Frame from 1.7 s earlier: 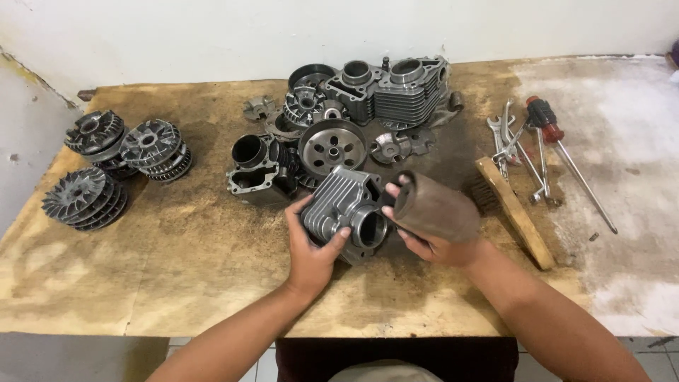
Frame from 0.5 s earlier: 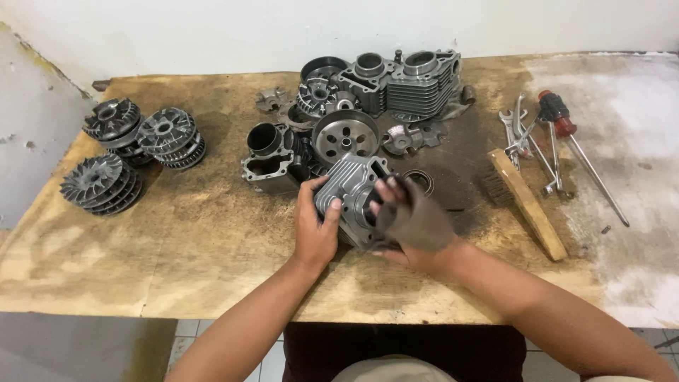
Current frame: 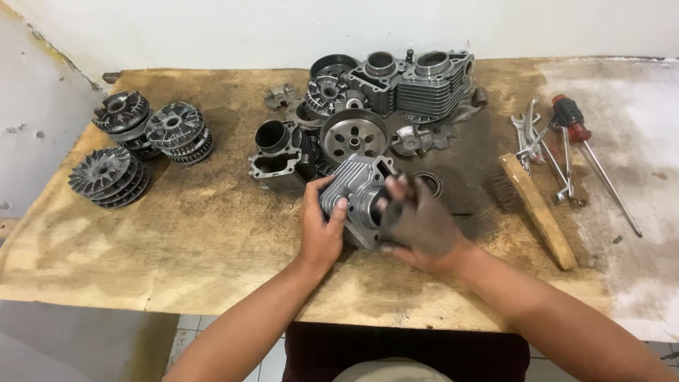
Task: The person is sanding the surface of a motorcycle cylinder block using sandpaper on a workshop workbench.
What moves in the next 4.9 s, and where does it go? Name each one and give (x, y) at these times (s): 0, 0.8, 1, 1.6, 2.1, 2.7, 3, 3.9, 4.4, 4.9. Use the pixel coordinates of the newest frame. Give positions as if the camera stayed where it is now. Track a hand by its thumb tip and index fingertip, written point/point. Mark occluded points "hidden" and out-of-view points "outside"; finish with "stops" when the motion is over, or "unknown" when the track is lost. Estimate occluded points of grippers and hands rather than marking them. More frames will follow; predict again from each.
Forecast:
silver finned cylinder block: (359, 199) (358, 197) (359, 197) (361, 199) (359, 198) (360, 198) (361, 199) (359, 198) (361, 202) (385, 212)
brown sandpaper roll: (418, 218) (427, 214) (418, 226) (430, 189) (432, 202) (445, 194) (420, 230) (414, 226) (425, 200) (472, 169)
left hand: (347, 203)/(337, 181) (336, 194)/(331, 176) (336, 194)/(331, 174) (342, 200)/(336, 177) (336, 195)/(333, 177) (336, 195)/(333, 177) (337, 196)/(333, 177) (340, 200)/(333, 180) (344, 204)/(337, 180) (388, 183)/(374, 155)
right hand: (381, 255)/(376, 206) (387, 254)/(380, 207) (383, 269)/(377, 226) (380, 234)/(379, 182) (388, 247)/(382, 198) (408, 223)/(394, 190) (392, 257)/(374, 217) (392, 257)/(368, 224) (387, 237)/(379, 191) (418, 207)/(417, 166)

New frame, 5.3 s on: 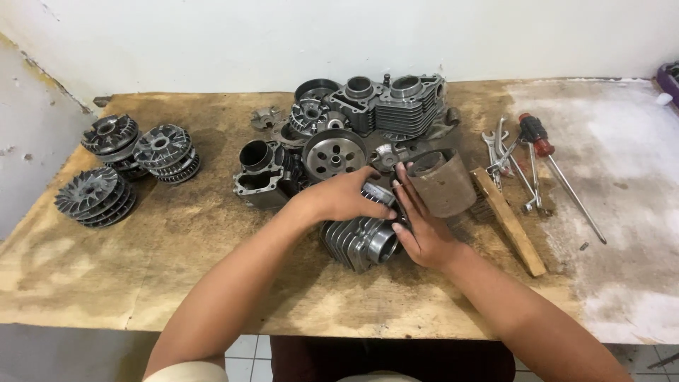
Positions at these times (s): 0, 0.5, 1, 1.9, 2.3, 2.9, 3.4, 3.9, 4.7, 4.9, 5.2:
silver finned cylinder block: (362, 228) (345, 182) (333, 184) (340, 193) (346, 197) (350, 203) (349, 210) (350, 211) (343, 214) stops
brown sandpaper roll: (440, 183) (464, 181) (397, 212) (424, 216) (431, 202) (426, 206) (435, 214) (416, 214) (445, 208) (423, 226) (453, 208)
left hand: (394, 221)/(377, 181) (327, 152)/(321, 149) (311, 173)/(304, 163) (310, 179)/(313, 161) (318, 182)/(322, 162) (321, 183)/(330, 166) (321, 185)/(338, 168) (325, 184)/(339, 171) (312, 184)/(327, 173) (315, 180)/(331, 170) (309, 184)/(331, 183)
right hand: (394, 221)/(392, 179) (404, 208)/(403, 176) (370, 227)/(354, 209) (395, 235)/(376, 214) (394, 221)/(384, 212) (393, 216)/(383, 198) (402, 234)/(391, 218) (399, 235)/(378, 218) (414, 235)/(416, 197) (391, 230)/(378, 222) (412, 219)/(404, 210)

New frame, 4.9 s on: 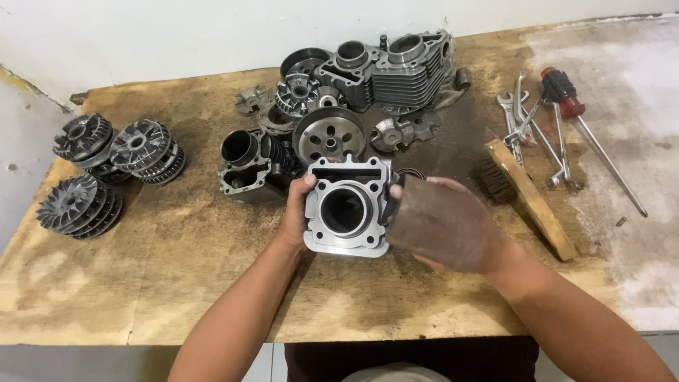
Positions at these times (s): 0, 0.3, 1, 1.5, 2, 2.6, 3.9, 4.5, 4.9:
silver finned cylinder block: (347, 207) (346, 210) (351, 210) (350, 205) (352, 202) (352, 205) (346, 203) (349, 197) (380, 196)
brown sandpaper roll: (438, 223) (473, 199) (443, 212) (440, 212) (440, 206) (443, 208) (431, 235) (442, 179) (481, 159)
left hand: (311, 175)/(329, 159) (306, 178)/(330, 173) (306, 180)/(334, 176) (309, 173)/(337, 168) (313, 182)/(333, 155) (310, 186)/(333, 159) (305, 171)/(339, 168) (311, 169)/(349, 167) (317, 176)/(358, 175)
right hand: (401, 229)/(386, 221) (425, 215)/(415, 205) (400, 215)/(395, 205) (408, 190)/(385, 194) (398, 212)/(391, 202) (407, 219)/(397, 206) (401, 246)/(373, 234) (382, 257)/(389, 191) (430, 226)/(426, 170)

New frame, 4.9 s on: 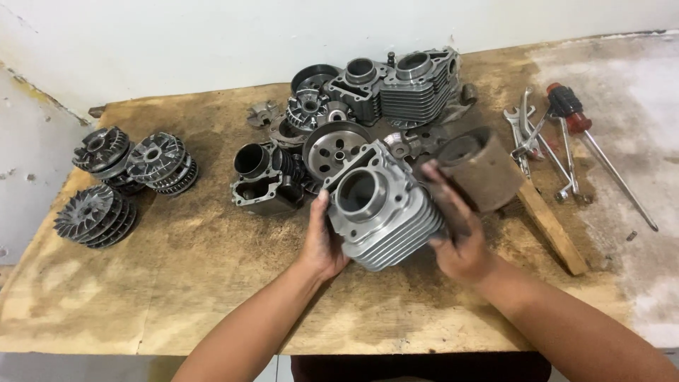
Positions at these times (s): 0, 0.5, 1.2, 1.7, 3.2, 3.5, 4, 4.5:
silver finned cylinder block: (382, 207) (378, 192) (368, 183) (358, 182) (365, 228) (367, 229) (361, 224) (358, 221)
brown sandpaper roll: (478, 170) (488, 176) (504, 175) (481, 182) (491, 199) (478, 207) (473, 202) (460, 208)
left hand: (321, 188)/(360, 186) (329, 190)/(352, 185) (324, 194)/(330, 180) (335, 201)/(315, 172) (356, 235)/(352, 192) (362, 254)/(346, 188) (346, 234)/(329, 174) (332, 221)/(329, 171)
right hand: (431, 235)/(426, 181) (411, 218)/(409, 178) (429, 209)/(427, 165) (418, 202)/(408, 181) (433, 217)/(416, 193) (431, 224)/(409, 204) (431, 222)/(410, 207) (430, 219)/(410, 199)

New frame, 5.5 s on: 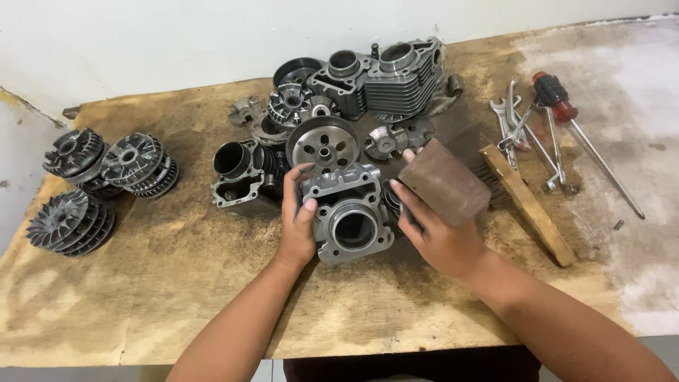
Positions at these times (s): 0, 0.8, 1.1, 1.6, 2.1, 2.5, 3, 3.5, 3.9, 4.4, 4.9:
silver finned cylinder block: (347, 213) (348, 212) (348, 213) (348, 213) (348, 214) (345, 213) (347, 215) (350, 217) (344, 215) (335, 225) (340, 246)
brown sandpaper roll: (443, 183) (433, 174) (435, 173) (437, 174) (439, 178) (418, 178) (460, 167) (429, 178) (466, 173) (452, 188) (417, 225)
left hand: (312, 204)/(311, 164) (319, 205)/(312, 163) (318, 204)/(313, 163) (319, 206)/(313, 164) (319, 207)/(314, 164) (314, 204)/(312, 165) (313, 211)/(316, 163) (330, 225)/(315, 169) (321, 212)/(298, 185) (286, 196)/(311, 188) (305, 197)/(332, 202)
right hand: (402, 199)/(386, 180) (400, 203)/(384, 190) (394, 200)/(377, 185) (400, 202)/(383, 189) (403, 201)/(387, 188) (397, 212)/(377, 202) (416, 193)/(398, 180) (407, 209)/(395, 209) (413, 200)/(396, 186) (407, 221)/(386, 194) (383, 250)/(355, 229)

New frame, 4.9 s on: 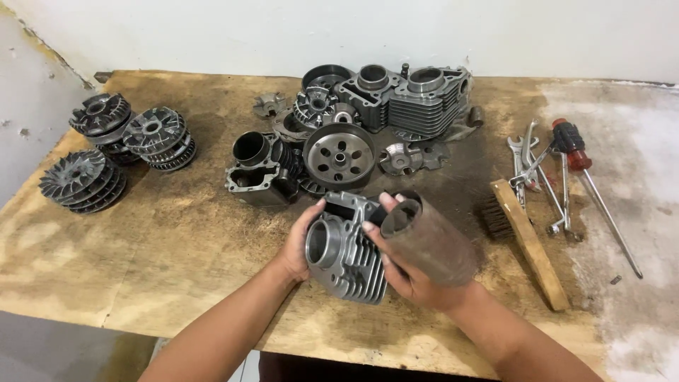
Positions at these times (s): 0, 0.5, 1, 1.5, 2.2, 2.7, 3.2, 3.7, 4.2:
silver finned cylinder block: (346, 247) (351, 246) (353, 233) (350, 235) (354, 241) (354, 241) (359, 238) (360, 241) (364, 246)
brown sandpaper roll: (428, 239) (470, 210) (492, 238) (440, 247) (473, 248) (437, 268) (446, 258) (449, 246) (448, 227)
left hand: (321, 194)/(345, 204) (319, 195)/(344, 199) (338, 257)/(325, 207) (349, 267)/(328, 223) (358, 281)/(329, 225) (371, 281)/(338, 225) (376, 278)/(343, 225) (377, 280)/(340, 220) (372, 282)/(346, 215)
right hand: (389, 258)/(366, 232) (415, 233)/(399, 209) (427, 251)/(410, 231) (414, 263)/(392, 239) (418, 258)/(397, 238) (394, 254)/(371, 240) (404, 270)/(397, 261) (402, 258)/(393, 235) (416, 241)/(394, 219)

